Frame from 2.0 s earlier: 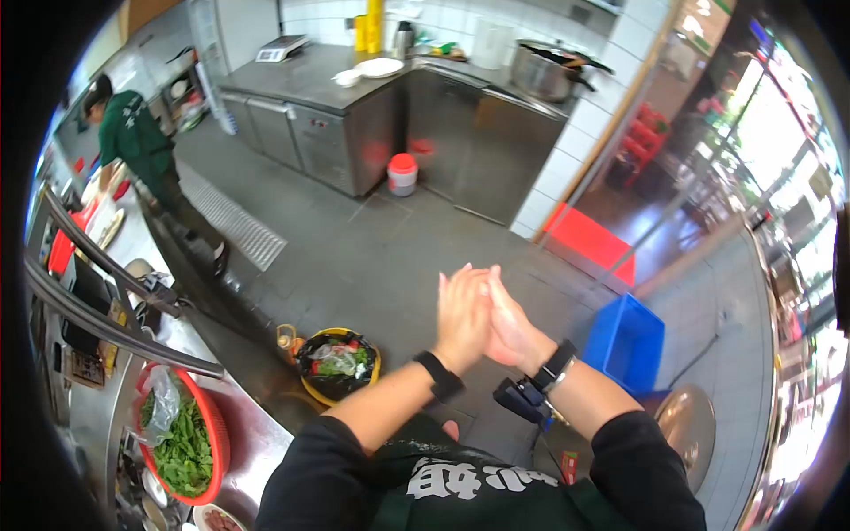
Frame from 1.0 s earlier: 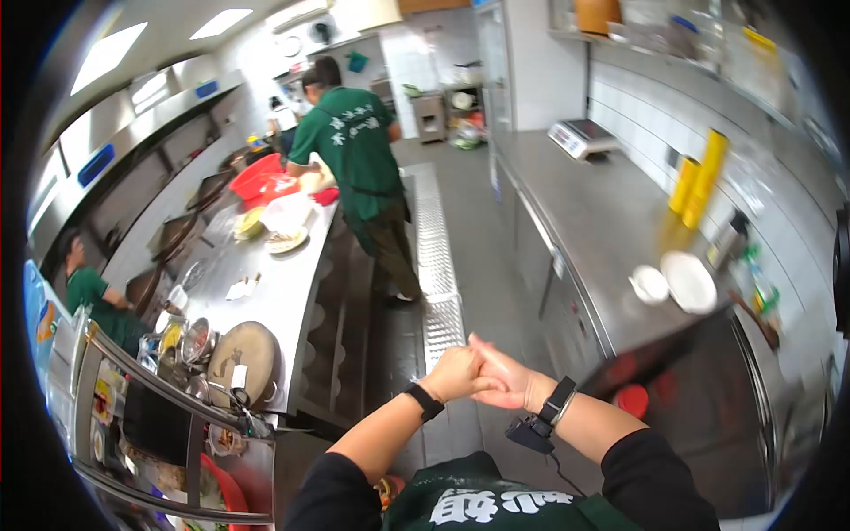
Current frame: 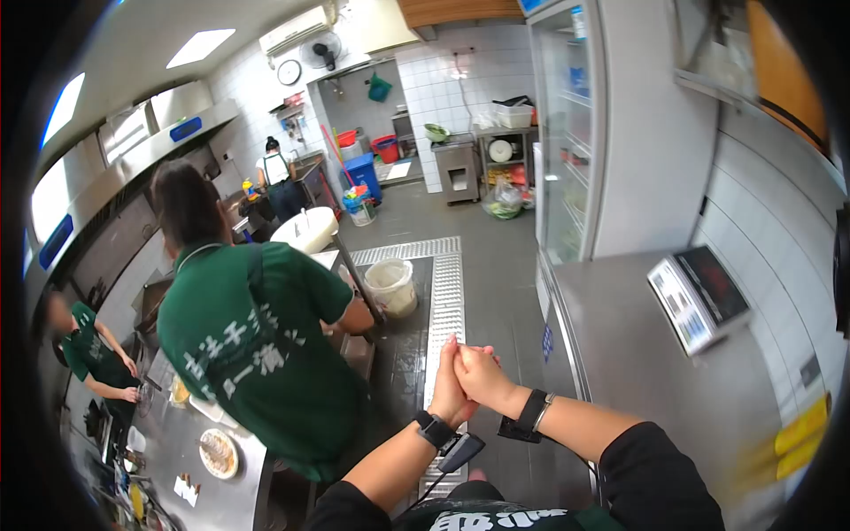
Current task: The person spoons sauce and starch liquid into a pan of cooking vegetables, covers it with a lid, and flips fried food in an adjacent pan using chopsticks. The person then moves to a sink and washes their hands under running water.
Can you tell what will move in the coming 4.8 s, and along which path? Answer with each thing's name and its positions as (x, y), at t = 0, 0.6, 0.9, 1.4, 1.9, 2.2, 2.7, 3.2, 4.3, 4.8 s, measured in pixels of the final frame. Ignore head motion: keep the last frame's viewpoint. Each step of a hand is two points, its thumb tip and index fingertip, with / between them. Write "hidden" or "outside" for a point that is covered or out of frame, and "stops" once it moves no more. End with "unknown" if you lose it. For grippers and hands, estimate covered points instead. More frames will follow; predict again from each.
left hand: (451, 335)/(483, 348) (477, 168)/(490, 170) (455, 152)/(461, 158) (446, 126)/(447, 136) (405, 121)/(410, 122) (393, 122)/(396, 125) (381, 115)/(382, 116) (374, 113)/(376, 114) (394, 98)/(395, 98) (404, 92)/(406, 92)
right hand: (454, 351)/(455, 360) (475, 179)/(468, 177) (451, 163)/(448, 161) (443, 135)/(440, 137) (407, 121)/(404, 123) (391, 119)/(391, 123) (383, 116)/(380, 116) (376, 116)/(374, 114) (395, 101)/(394, 99) (405, 90)/(403, 93)

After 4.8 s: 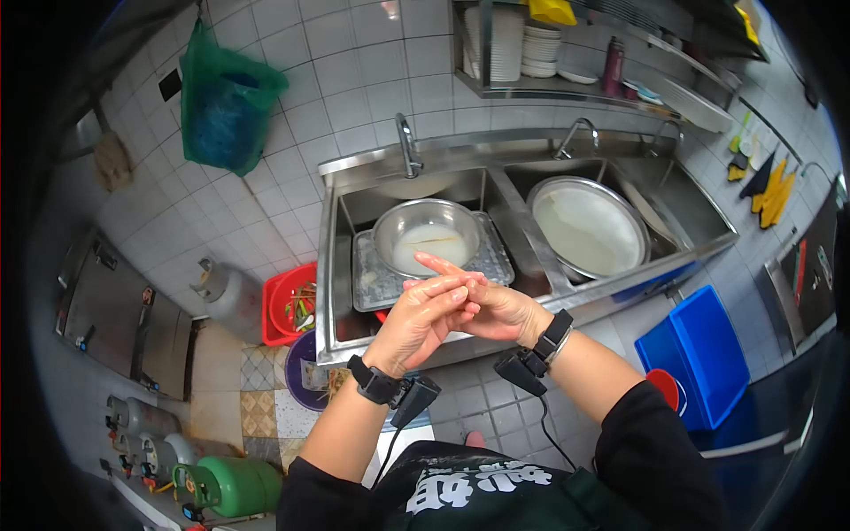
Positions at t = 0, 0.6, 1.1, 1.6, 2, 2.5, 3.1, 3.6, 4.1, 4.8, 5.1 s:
left hand: (459, 292)/(476, 276) (405, 157)/(417, 153) (402, 159)/(411, 160) (392, 172)/(400, 168) (400, 174)/(408, 171) (404, 191)/(407, 191) (402, 199)/(410, 201) (408, 186)/(423, 185) stops
right hand: (474, 278)/(421, 261) (404, 151)/(385, 159) (406, 157)/(387, 163) (404, 165)/(392, 169) (408, 166)/(397, 170) (426, 154)/(424, 155) (414, 174)/(411, 173) (418, 189)/(413, 188) (409, 196)/(404, 184) (407, 186)/(406, 193) (412, 193)/(408, 189)

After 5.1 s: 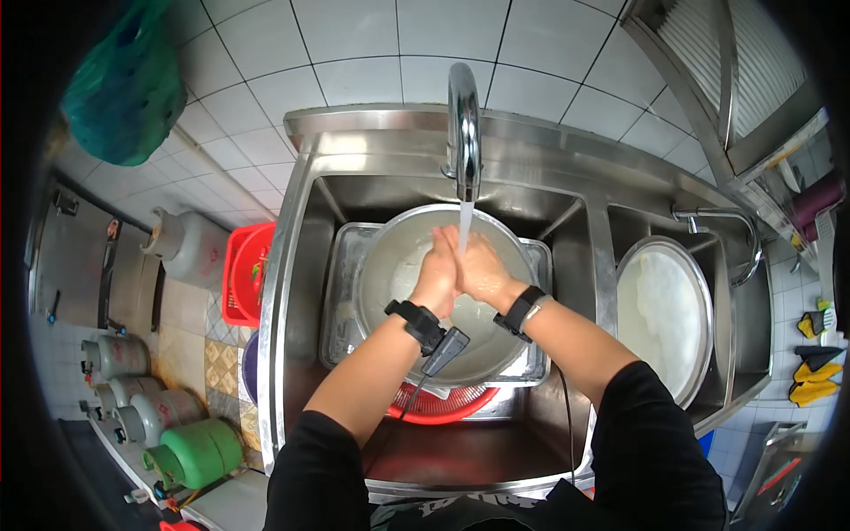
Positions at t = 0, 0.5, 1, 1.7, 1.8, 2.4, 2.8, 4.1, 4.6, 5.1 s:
left hand: (431, 225)/(461, 236) (441, 261)/(450, 254) (445, 272)/(452, 265) (443, 254)/(448, 247) (445, 257)/(451, 249) (440, 252)/(438, 258) (446, 253)/(439, 259) (457, 245)/(449, 245) (427, 232)/(434, 232) (433, 237)/(434, 228)
right hand: (442, 256)/(437, 240) (465, 249)/(455, 228) (456, 256)/(446, 237) (460, 250)/(452, 232) (459, 251)/(453, 233) (456, 253)/(450, 243) (455, 259)/(451, 248) (458, 243)/(459, 230) (462, 236)/(452, 236) (455, 239)/(445, 234)

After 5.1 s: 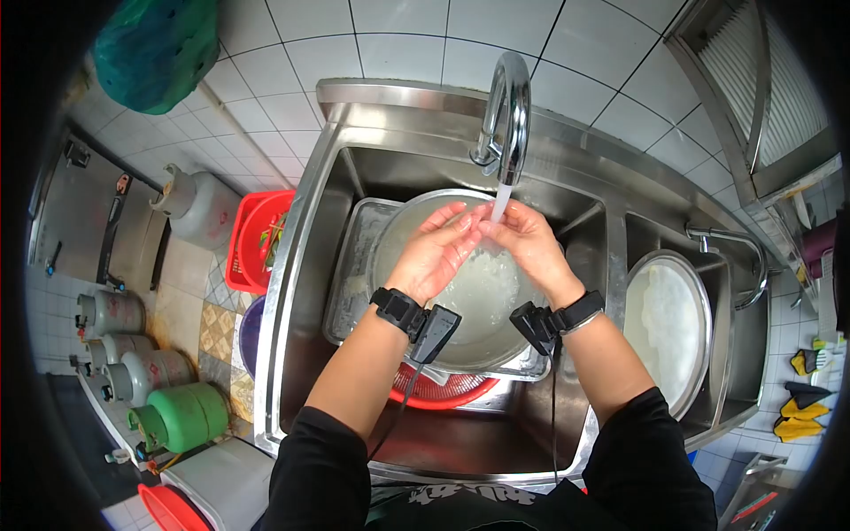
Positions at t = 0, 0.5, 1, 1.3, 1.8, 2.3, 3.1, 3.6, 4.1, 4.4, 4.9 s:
right hand: (487, 222)/(477, 216) (480, 221)/(468, 220) (481, 223)/(472, 217) (487, 219)/(477, 214) (481, 228)/(470, 224) (485, 232)/(477, 227) (487, 228)/(481, 223) (485, 224)/(482, 218) (482, 221)/(476, 218) (489, 220)/(479, 213) (510, 208)/(497, 201)

